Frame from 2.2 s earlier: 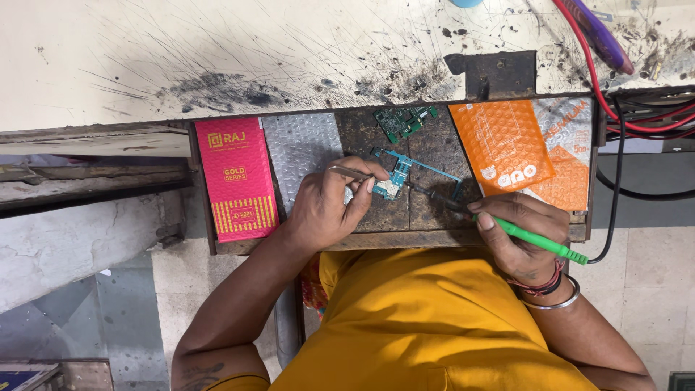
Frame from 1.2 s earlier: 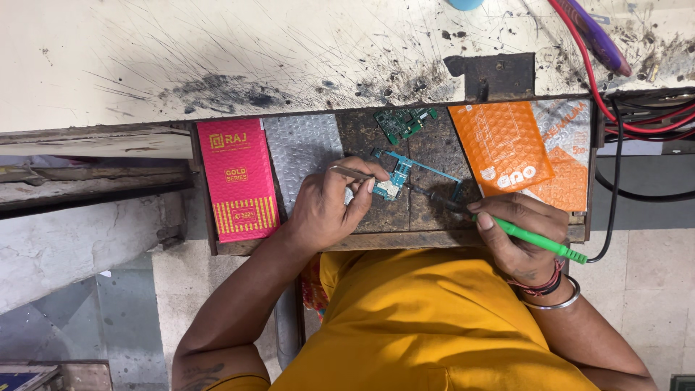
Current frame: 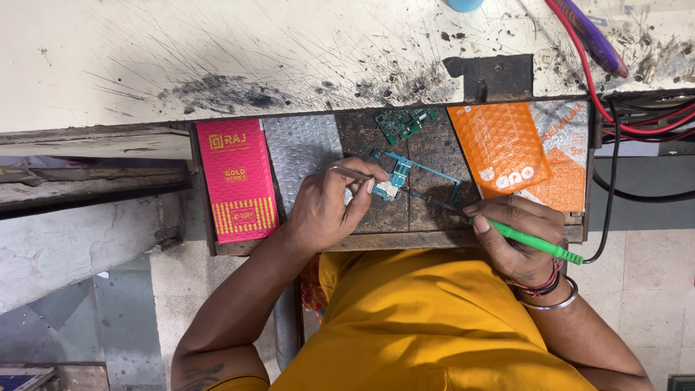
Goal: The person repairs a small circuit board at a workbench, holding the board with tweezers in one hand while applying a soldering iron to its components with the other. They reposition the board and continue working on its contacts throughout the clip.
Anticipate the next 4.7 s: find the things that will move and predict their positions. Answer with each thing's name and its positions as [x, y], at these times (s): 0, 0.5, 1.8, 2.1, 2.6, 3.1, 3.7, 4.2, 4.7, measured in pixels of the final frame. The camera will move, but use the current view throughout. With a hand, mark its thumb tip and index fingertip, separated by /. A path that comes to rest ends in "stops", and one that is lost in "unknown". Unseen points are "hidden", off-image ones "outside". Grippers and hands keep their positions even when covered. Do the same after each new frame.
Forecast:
right hand: [477, 213]/[476, 209] [479, 213]/[476, 208] [484, 208]/[480, 203] [476, 209]/[473, 203] [472, 209]/[470, 203] [474, 207]/[471, 202] [476, 205]/[472, 201] [488, 202]/[485, 197] [486, 202]/[483, 198]

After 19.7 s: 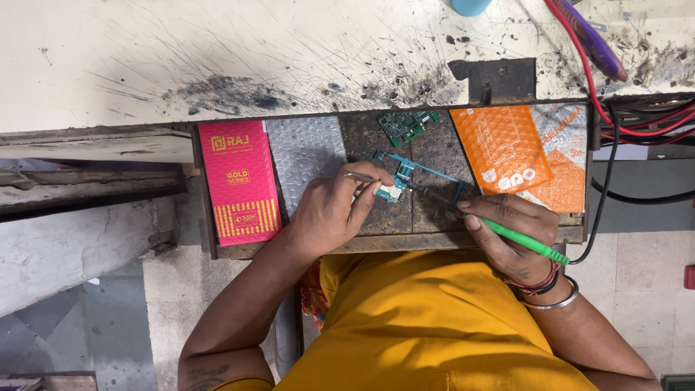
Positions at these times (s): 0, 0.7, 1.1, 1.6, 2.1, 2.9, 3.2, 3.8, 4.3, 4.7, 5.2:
green-handled soldering iron: [493, 227] [493, 228] [493, 227] [495, 229] [492, 231] [484, 238] stops
right hand: [471, 214]/[470, 203] [470, 213]/[468, 204] [470, 214]/[469, 205] [471, 213]/[470, 204] [468, 215]/[468, 206] [457, 224]/[458, 214] stops

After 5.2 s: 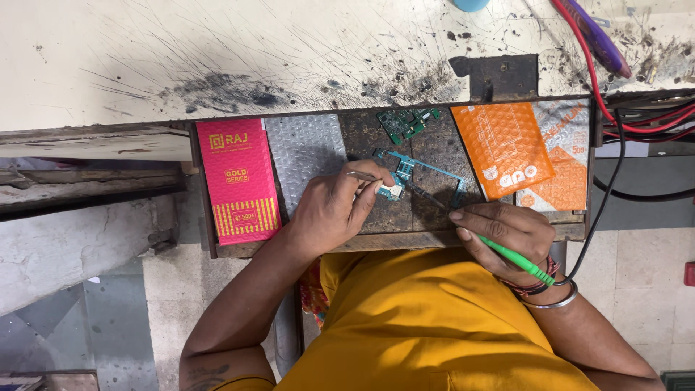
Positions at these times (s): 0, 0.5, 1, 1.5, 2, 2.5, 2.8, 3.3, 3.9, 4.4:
green-handled soldering iron: [484, 240] [490, 236] [493, 231] [494, 228] [497, 227] [499, 225] [500, 224] [511, 226] [511, 233] [512, 234]
metal tweezers: [371, 178] [370, 178] [368, 177] [368, 177] [368, 178] [367, 177] [366, 176] [352, 185] [344, 193] [343, 195]
right hand: [459, 223]/[457, 213] [464, 219]/[463, 210] [467, 214]/[466, 205] [470, 214]/[468, 203] [470, 212]/[469, 202] [472, 212]/[470, 201] [472, 210]/[471, 199] [484, 209]/[483, 199] [486, 217]/[484, 206] [486, 218]/[484, 206]

